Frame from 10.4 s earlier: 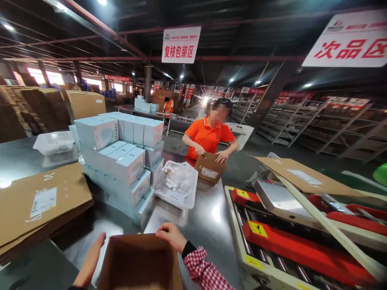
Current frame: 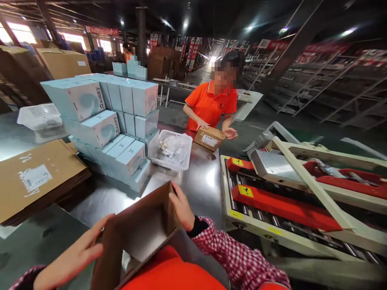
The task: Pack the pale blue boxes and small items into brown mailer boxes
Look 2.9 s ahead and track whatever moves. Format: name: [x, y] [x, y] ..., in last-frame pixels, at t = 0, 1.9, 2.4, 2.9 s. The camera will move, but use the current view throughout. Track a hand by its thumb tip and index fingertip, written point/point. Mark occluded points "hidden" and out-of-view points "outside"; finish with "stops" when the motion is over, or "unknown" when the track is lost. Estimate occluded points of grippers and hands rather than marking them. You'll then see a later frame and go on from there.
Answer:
brown mailer box: [138, 238] [135, 223] [137, 223] [131, 221]
right hand: [171, 191]/[170, 180] [182, 213]/[171, 192] [149, 192]/[152, 194] [111, 161]/[119, 148]

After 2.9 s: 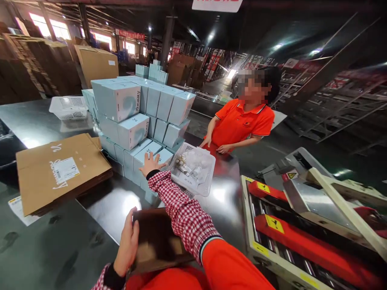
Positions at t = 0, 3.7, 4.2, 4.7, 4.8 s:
brown mailer box: [158, 240] [167, 239] [174, 229] [175, 224] [176, 226]
bubble-wrapped small item: hidden [133, 226] [140, 245] stops
white sachet: hidden hidden hidden [194, 177] [199, 172]
left hand: [136, 220]/[135, 209] [137, 214]/[138, 210] [139, 214]/[139, 211] stops
right hand: [137, 166]/[145, 153] [134, 259]/[135, 252] [187, 174]/[187, 173] [193, 177]/[194, 177] [196, 174]/[195, 173]

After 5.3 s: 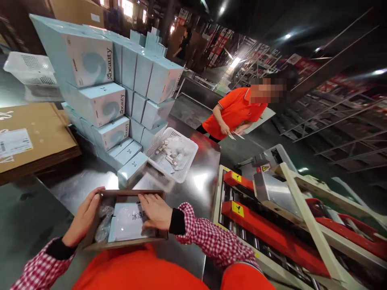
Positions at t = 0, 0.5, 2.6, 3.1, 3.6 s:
brown mailer box: [125, 219] [127, 226] [245, 189] hidden hidden
brown mailer box: [30, 139] [30, 139] [18, 137] [53, 181] [98, 238]
right hand: [141, 227]/[138, 199] [140, 215]/[148, 193] [200, 191]/[201, 181] [115, 249]/[113, 193] [139, 268]/[137, 255]

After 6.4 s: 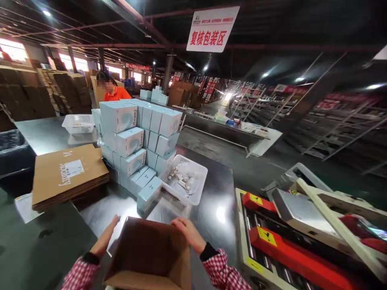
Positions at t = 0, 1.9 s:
brown mailer box: [151, 256] [138, 238]
left hand: [119, 218]/[127, 214] [109, 219]/[114, 214]
right hand: [172, 219]/[170, 226] [144, 190]/[143, 185]

